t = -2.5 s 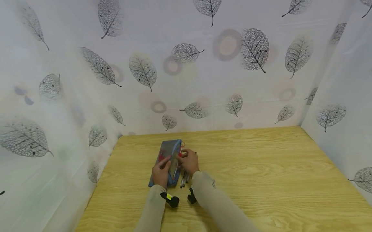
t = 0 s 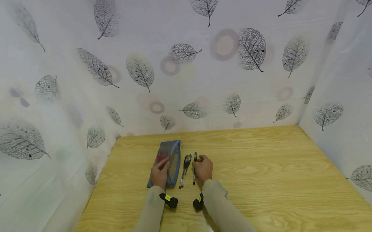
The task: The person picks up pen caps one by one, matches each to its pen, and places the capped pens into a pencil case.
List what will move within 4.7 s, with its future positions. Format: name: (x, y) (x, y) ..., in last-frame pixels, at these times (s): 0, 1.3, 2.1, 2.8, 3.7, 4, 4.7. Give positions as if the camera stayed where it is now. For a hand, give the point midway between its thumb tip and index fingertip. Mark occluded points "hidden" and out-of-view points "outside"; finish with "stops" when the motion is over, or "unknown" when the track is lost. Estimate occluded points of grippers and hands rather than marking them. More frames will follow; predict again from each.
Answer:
black-capped pen: (195, 168) (196, 168) (195, 170) (195, 169) (186, 161) (181, 162) hidden
right hand: (196, 160) (197, 159) (192, 162) (194, 161) (186, 155) (181, 157) (181, 157)

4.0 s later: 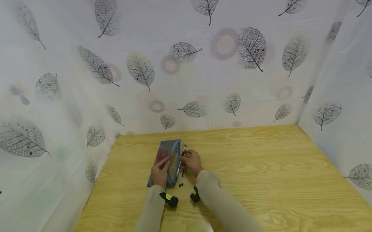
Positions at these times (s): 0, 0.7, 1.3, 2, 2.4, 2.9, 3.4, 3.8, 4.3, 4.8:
black-capped pen: (186, 169) (186, 169) (186, 169) (191, 170) (196, 171) stops
right hand: (181, 155) (181, 155) (190, 157) (192, 159) (196, 160) stops

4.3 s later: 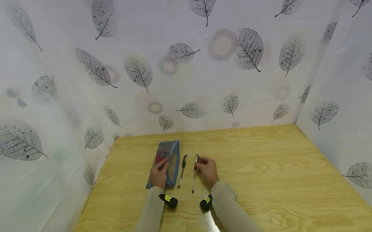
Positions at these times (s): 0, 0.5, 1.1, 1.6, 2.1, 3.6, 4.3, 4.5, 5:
black-capped pen: (195, 173) (196, 173) (195, 173) (195, 171) (187, 168) hidden hidden hidden hidden
right hand: (196, 162) (196, 161) (196, 162) (196, 162) (188, 158) (185, 158) (186, 161) stops

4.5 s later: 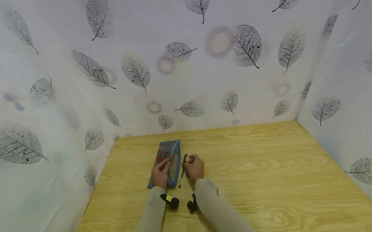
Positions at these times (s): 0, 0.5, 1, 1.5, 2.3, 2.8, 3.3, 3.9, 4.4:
black-capped pen: (183, 171) (186, 171) (200, 173) (208, 171) (208, 171) (208, 171) (208, 171) (201, 170) (191, 168)
right hand: (185, 161) (188, 161) (199, 162) (208, 160) (208, 160) (208, 161) (209, 161) (203, 160) (192, 158)

